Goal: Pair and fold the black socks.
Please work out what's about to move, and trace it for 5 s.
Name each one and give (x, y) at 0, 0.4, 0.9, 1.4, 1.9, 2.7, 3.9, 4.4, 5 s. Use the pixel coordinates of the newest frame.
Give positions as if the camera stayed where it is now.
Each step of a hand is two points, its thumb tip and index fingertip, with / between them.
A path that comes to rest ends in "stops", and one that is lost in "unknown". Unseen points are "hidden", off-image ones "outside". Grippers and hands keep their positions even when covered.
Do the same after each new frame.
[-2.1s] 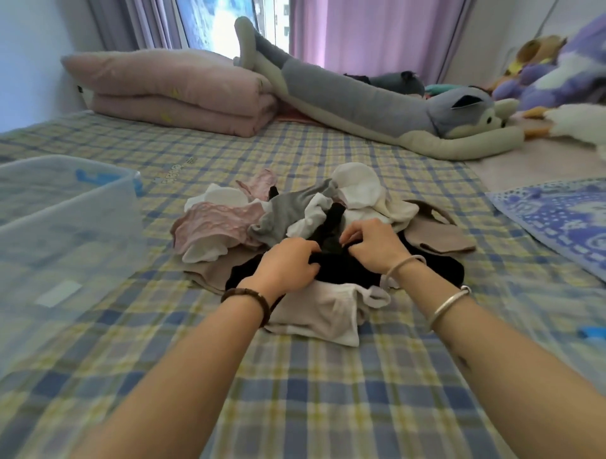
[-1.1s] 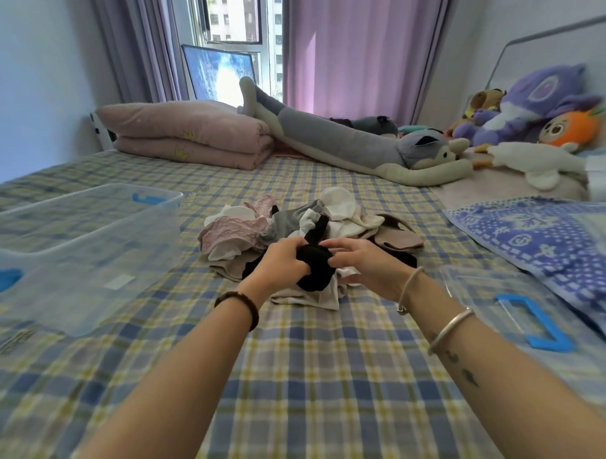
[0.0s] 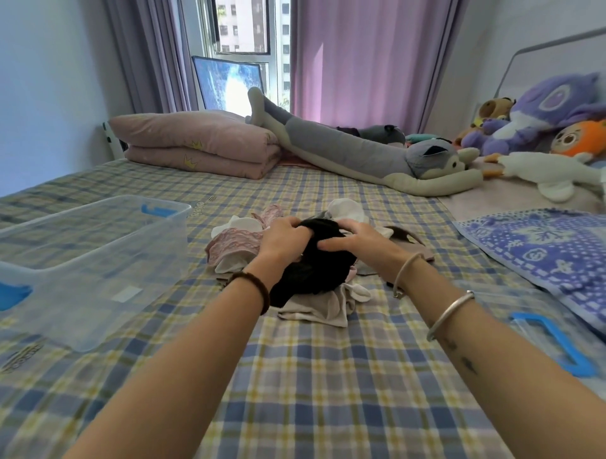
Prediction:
pair of long black socks: (320, 257) (322, 234) (336, 268) (331, 255) (336, 260) (331, 253) (317, 259) (325, 244) (325, 256)
left hand: (308, 230)/(315, 230) (309, 186)/(314, 186) (329, 211)/(332, 204) (297, 183)/(303, 191) (319, 169)/(335, 181) (327, 178)/(338, 174) (301, 202)/(312, 199) (278, 194)/(293, 206) (297, 215)/(296, 208)
right hand: (315, 245)/(315, 235) (319, 229)/(317, 199) (327, 204)/(328, 198) (349, 185)/(345, 187) (341, 192)/(324, 189) (341, 183)/(336, 180) (326, 214)/(315, 216) (327, 200)/(327, 208) (331, 205)/(329, 190)

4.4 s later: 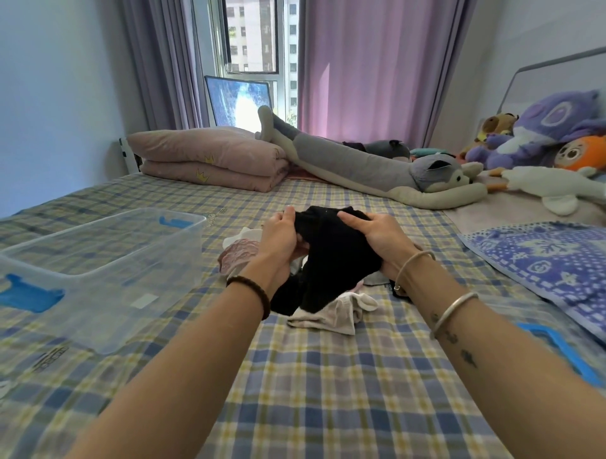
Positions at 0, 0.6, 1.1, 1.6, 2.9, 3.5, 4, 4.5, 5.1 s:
pair of long black socks: (333, 254) (333, 265) (328, 272) (316, 273) (266, 308) (229, 351) (234, 349) (207, 337) (218, 355)
left hand: (289, 206)/(304, 218) (307, 226)/(306, 220) (314, 228)/(330, 224) (311, 226)/(297, 219) (263, 259)/(264, 270) (213, 336)/(240, 308) (257, 344)/(253, 309) (226, 282)/(235, 296) (240, 316)/(246, 327)
right hand: (336, 212)/(335, 220) (339, 217)/(337, 203) (330, 222)/(327, 195) (345, 251)/(336, 245) (274, 258)/(263, 270) (234, 325)/(257, 329) (272, 340)/(260, 344) (242, 332)/(227, 328) (244, 331)/(232, 328)

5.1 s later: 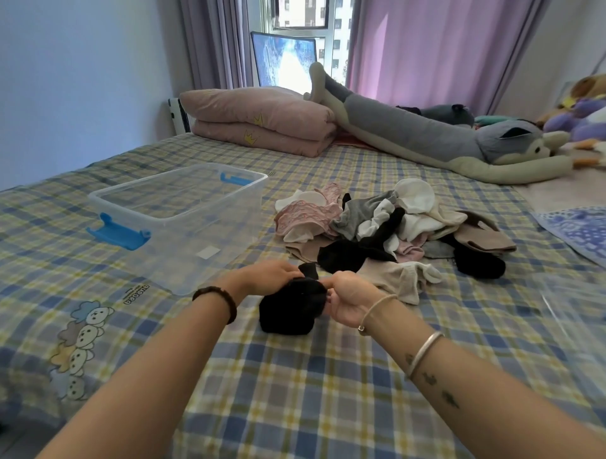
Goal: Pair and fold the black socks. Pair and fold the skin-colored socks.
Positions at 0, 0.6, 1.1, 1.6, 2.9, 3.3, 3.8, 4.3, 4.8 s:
pair of long black socks: (292, 307) (307, 335) stops
pair of skin-colored socks: (400, 278) (402, 272) (436, 259) (432, 258) (422, 234) (427, 211) (414, 212) (405, 232) (412, 252)
left hand: (303, 274)/(306, 285) (381, 275)/(376, 258) (424, 248)/(412, 250) (386, 229)/(351, 206) (389, 182)/(400, 190) (391, 161)/(408, 167) (407, 164)/(427, 167) (395, 176)/(417, 171) (406, 214)/(374, 196)
right hand: (308, 288)/(298, 283) (397, 277)/(404, 282) (406, 228)/(409, 239) (421, 223)/(426, 227) (431, 190)/(425, 189) (410, 173)/(431, 179) (417, 163)/(420, 168) (405, 184)/(417, 178) (425, 202)/(411, 215)

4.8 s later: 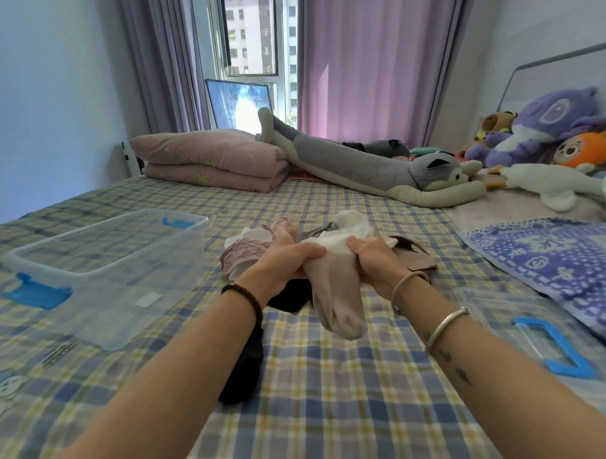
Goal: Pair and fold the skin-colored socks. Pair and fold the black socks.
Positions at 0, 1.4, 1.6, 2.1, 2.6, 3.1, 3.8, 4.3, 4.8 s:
pair of skin-colored socks: (336, 282) (229, 335) (230, 345) (251, 341) stops
black ankle sock: (321, 267) (321, 267) (321, 267) (316, 267) (342, 272) (353, 324) (348, 276) (360, 312) (355, 332)
black ankle sock: (291, 296) (291, 296) (291, 296) (291, 296) (297, 288) (302, 283) (304, 272) (322, 225) (302, 234)
left hand: (327, 247)/(303, 232) (245, 303)/(247, 293) (240, 344)/(246, 326) (288, 268)/(280, 252) (297, 304)/(283, 276) (293, 271)/(288, 277) (310, 225)/(311, 226) (309, 188)/(322, 181) (289, 180)/(305, 177)
right hand: (345, 235)/(338, 246) (240, 327)/(236, 333) (234, 341)/(242, 339) (298, 308)/(303, 291) (348, 254)/(343, 242) (333, 290)/(344, 303) (329, 229)/(330, 232) (328, 261)/(321, 254) (319, 281)/(306, 268)

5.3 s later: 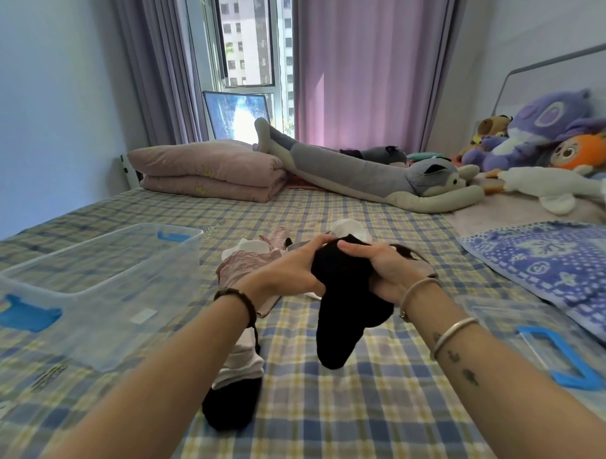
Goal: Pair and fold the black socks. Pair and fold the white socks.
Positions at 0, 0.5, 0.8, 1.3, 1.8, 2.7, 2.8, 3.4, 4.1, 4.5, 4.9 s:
black ankle sock: (343, 312) (373, 300) (343, 306) (335, 289) (321, 290) (334, 299) (330, 298) (323, 308) (314, 356) stops
black ankle sock: (333, 267) (321, 278) (320, 262) (320, 275) (310, 275) (329, 293) (326, 293) (320, 304) (311, 353) stops
white ankle sock: (314, 283) (314, 283) (314, 283) (314, 283) (314, 283) (314, 283) (314, 283) (314, 283) (314, 283) (323, 279) (325, 277)
left hand: (323, 291)/(341, 240) (291, 226)/(306, 244) (334, 246)/(340, 249) (324, 244)/(336, 245) (339, 256)/(340, 256) (316, 241)/(316, 257) (321, 256)/(318, 263) (312, 297)/(313, 281) (294, 330)/(294, 309) (307, 282)/(316, 277) (312, 270)/(312, 280)
right hand: (334, 246)/(325, 251) (374, 244)/(381, 248) (333, 246)/(331, 237) (338, 225)/(339, 220) (335, 244)/(330, 221) (331, 256)/(340, 237) (337, 250)/(342, 233) (328, 294)/(323, 278) (317, 330)/(336, 332) (321, 301)/(323, 300) (329, 293)/(324, 292)

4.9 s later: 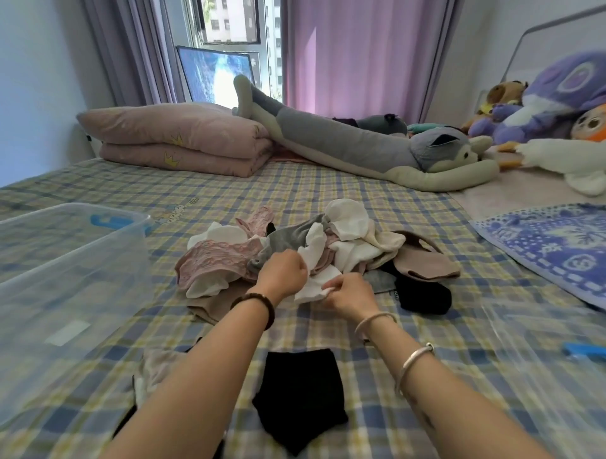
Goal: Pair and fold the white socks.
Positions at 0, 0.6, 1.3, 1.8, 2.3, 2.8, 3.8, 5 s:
white ankle sock: (318, 284) (346, 292) (377, 288) (428, 275) (374, 294) (390, 297) (373, 326) (375, 309)
white ankle sock: (312, 247) (327, 207) (330, 257) (332, 297) (337, 380) (325, 340) (353, 317) (378, 315)
left hand: (300, 267)/(301, 278) (307, 199)/(311, 186) (378, 264)/(393, 278) (342, 243)/(344, 260) (361, 264)/(352, 275) (314, 263)/(309, 244) (357, 223)/(354, 222) (350, 239)/(333, 224)
right hand: (322, 296)/(316, 293) (345, 192)/(341, 205) (408, 166)/(393, 181) (494, 188)/(483, 200) (379, 208)/(379, 217) (404, 199)/(407, 212) (352, 201)/(371, 215) (377, 258)/(402, 238)

